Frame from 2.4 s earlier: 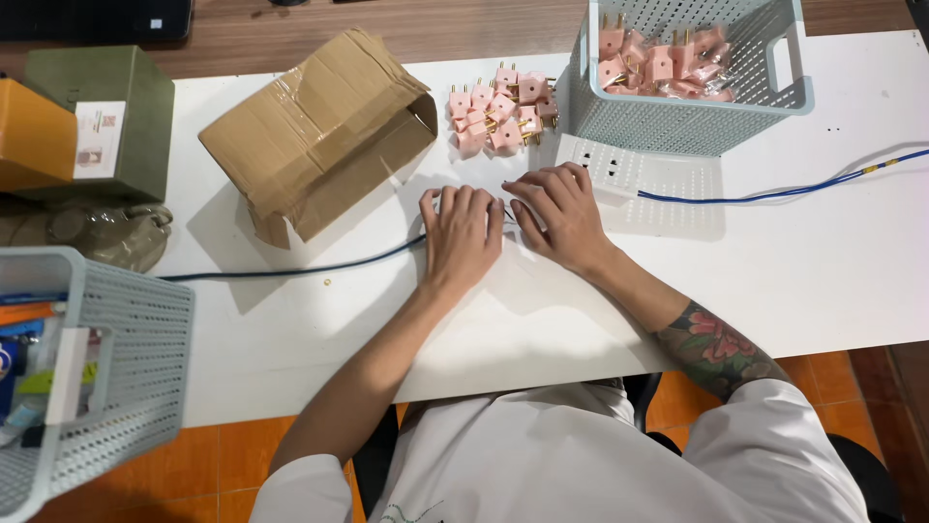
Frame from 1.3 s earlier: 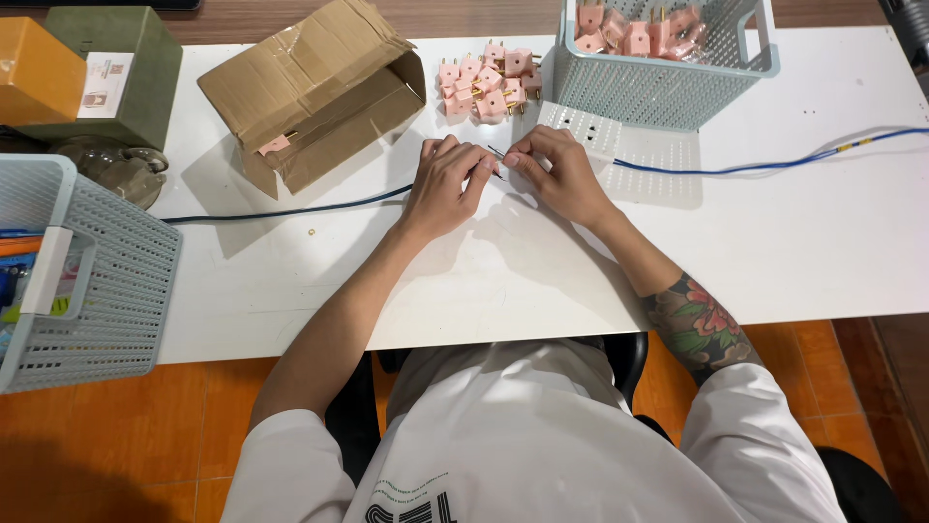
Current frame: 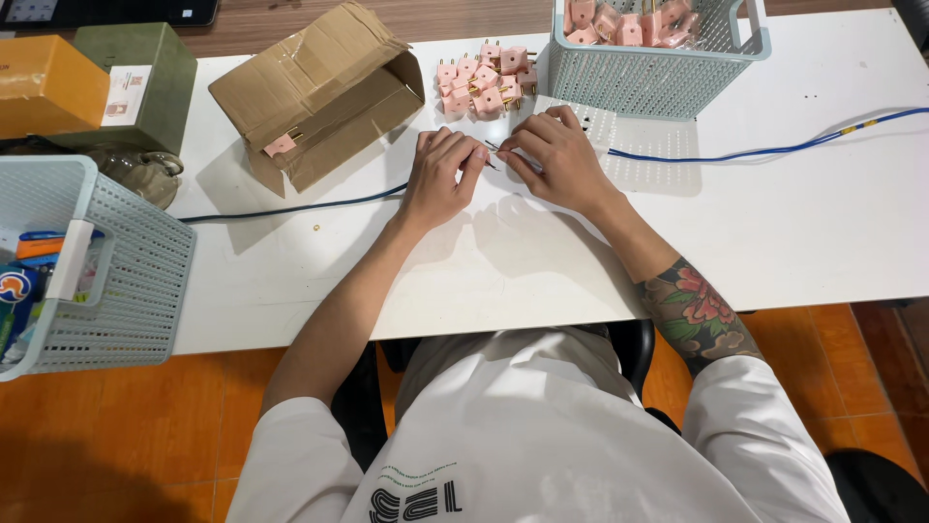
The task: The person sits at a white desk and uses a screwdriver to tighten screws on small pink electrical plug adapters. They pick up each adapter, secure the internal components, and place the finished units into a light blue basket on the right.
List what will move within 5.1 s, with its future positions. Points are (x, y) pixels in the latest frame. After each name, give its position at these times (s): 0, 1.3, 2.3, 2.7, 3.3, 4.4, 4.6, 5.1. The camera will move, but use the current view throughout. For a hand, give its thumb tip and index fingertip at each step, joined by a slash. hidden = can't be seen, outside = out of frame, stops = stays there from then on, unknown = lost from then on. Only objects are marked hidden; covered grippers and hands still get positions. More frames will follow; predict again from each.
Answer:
left hand: (485, 150)/(486, 164) (486, 154)/(479, 165) (482, 151)/(476, 166) (482, 153)/(477, 168) (485, 155)/(481, 163) (483, 150)/(486, 153) (482, 148)/(483, 151) (472, 138)/(474, 147)
right hand: (500, 152)/(508, 150) (502, 155)/(511, 157) (498, 158)/(506, 147) (500, 156)/(508, 155) (504, 150)/(507, 163) (493, 161)/(492, 160) (495, 159)/(493, 159) (519, 123)/(521, 133)

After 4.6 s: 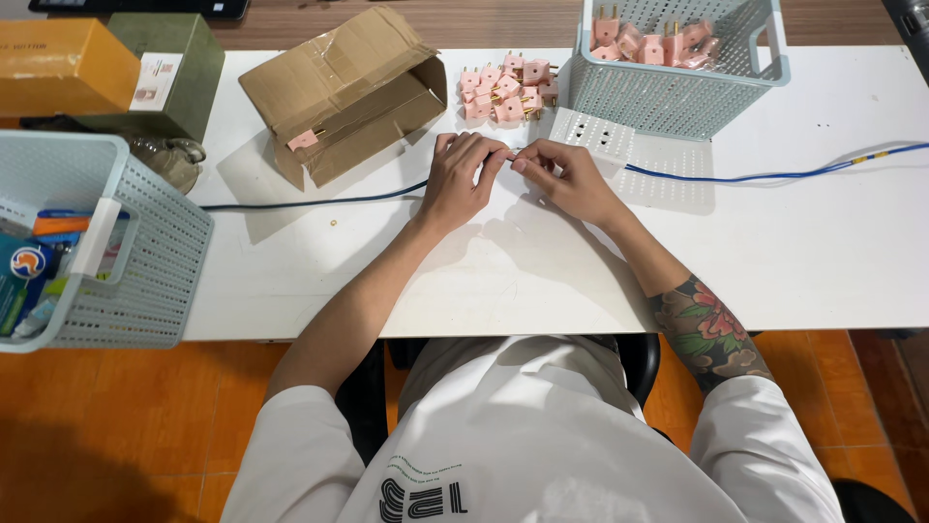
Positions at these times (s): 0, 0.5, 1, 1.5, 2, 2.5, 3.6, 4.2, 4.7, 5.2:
pink two-pin plug: hidden hidden hidden hidden (476, 119) (532, 146) (481, 128) (500, 155) (510, 168) (505, 171)
small clear-handled screwdriver: hidden (537, 177) (537, 177) (537, 177) (537, 177) (537, 177) (544, 174) (584, 133) (580, 141) (559, 154)
left hand: (505, 153)/(505, 157) (496, 143)/(497, 152) (487, 150)/(488, 137) (484, 145)/(485, 131) (482, 144)/(483, 129) (508, 152)/(500, 161) (495, 138)/(481, 114) (521, 169)/(506, 141) (522, 183)/(518, 154) (525, 185)/(518, 152)
right hand: (516, 165)/(514, 165) (541, 132)/(542, 141) (499, 113)/(497, 83) (482, 115)/(481, 101) (484, 120)/(482, 104) (532, 159)/(550, 144) (550, 182)/(561, 172) (574, 129)/(580, 117) (576, 140)/(596, 109) (556, 156)/(573, 125)

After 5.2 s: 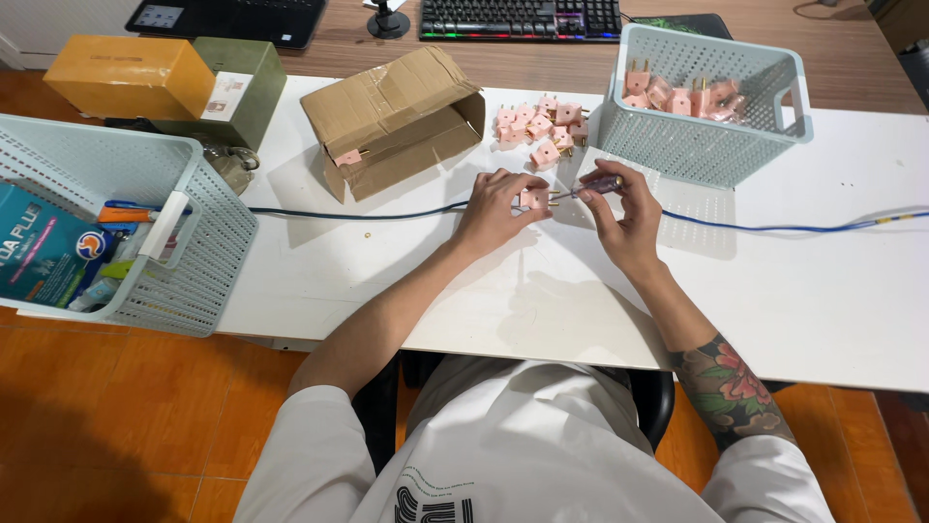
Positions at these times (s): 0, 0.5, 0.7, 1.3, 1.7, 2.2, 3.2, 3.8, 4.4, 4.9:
pink two-pin plug: (533, 200) (538, 201) (536, 203) (539, 202) (539, 210) (543, 202) (545, 225) stops
small clear-handled screwdriver: (586, 187) (590, 188) (585, 191) (577, 197) (561, 208) (568, 201) (599, 180) (573, 196) (565, 204) (563, 203)
left hand: (550, 215)/(546, 184) (555, 212)/(547, 193) (553, 208)/(545, 198) (544, 192)/(528, 209) (541, 189)/(524, 219) (553, 213)/(548, 187) (556, 240)/(550, 217) (552, 237)/(547, 215) (553, 236)/(539, 221) (554, 234)/(539, 222)
right hand: (583, 190)/(601, 162) (589, 188)/(606, 164) (583, 191)/(598, 167) (553, 211)/(561, 177) (538, 225)/(546, 197) (551, 219)/(557, 194) (593, 181)/(601, 157) (569, 200)/(576, 175) (556, 209)/(572, 188) (562, 202)/(569, 187)

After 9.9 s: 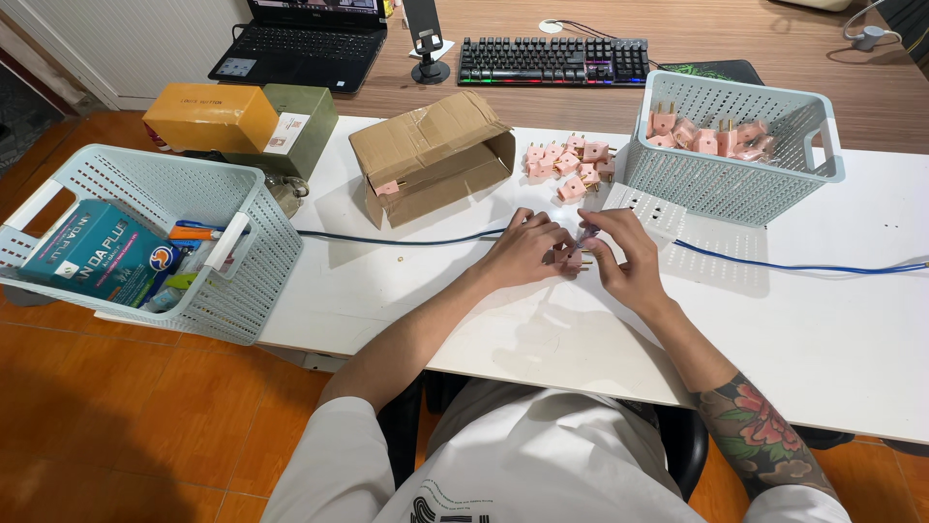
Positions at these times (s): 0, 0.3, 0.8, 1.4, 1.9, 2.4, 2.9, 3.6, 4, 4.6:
pink two-pin plug: (573, 260) (573, 259) (573, 255) (569, 257) (565, 247) (573, 236) (571, 226) (570, 222) (565, 225) (556, 214)
small clear-handled screwdriver: (586, 237) (586, 236) (632, 216) (615, 233) (598, 248) (598, 246) (607, 239) (612, 238) (632, 225) (619, 234)
pink plug cover half: hidden hidden hidden hidden hidden hidden hidden (584, 219) (599, 205) (593, 227)
left hand: (576, 262)/(566, 251) (576, 260)/(566, 251) (578, 264)/(571, 247) (575, 250)/(569, 250) (563, 229)/(565, 223) (574, 235)/(574, 223) (573, 236)/(577, 212) (571, 235)/(576, 206) (572, 234)/(572, 195) (567, 225)/(567, 198)
right hand: (587, 236)/(581, 212) (586, 237)/(580, 209) (635, 216)/(640, 186) (601, 228)/(595, 221) (570, 264)/(572, 237) (573, 255)/(578, 232) (573, 246)/(581, 224) (579, 230)/(580, 216) (605, 210)/(602, 214) (594, 227)/(601, 236)

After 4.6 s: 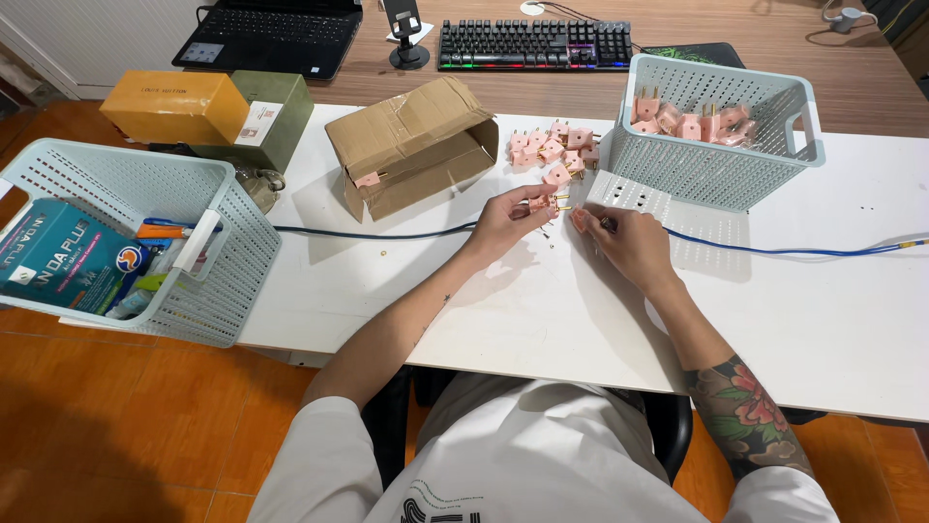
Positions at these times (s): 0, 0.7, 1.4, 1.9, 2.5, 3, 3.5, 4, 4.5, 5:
pink two-pin plug: (541, 203) (542, 205) (546, 210) (548, 211) (555, 246) stops
small clear-handled screwdriver: (605, 222) (578, 243) (575, 241) (579, 236) (611, 200) (588, 217) (586, 217) (585, 222) stops
left hand: (553, 214)/(553, 187) (556, 215)/(554, 191) (558, 220)/(559, 196) (557, 222)/(558, 198) (563, 257)/(568, 242) (565, 259)/(563, 241) stops
right hand: (580, 215)/(587, 225) (557, 247)/(561, 242) (559, 246)/(560, 237) (562, 243)/(563, 232) (604, 198)/(608, 175) (584, 211)/(585, 192) (580, 217)/(587, 197) (584, 216)/(582, 196) (589, 214)/(587, 188) (577, 222)/(579, 192)

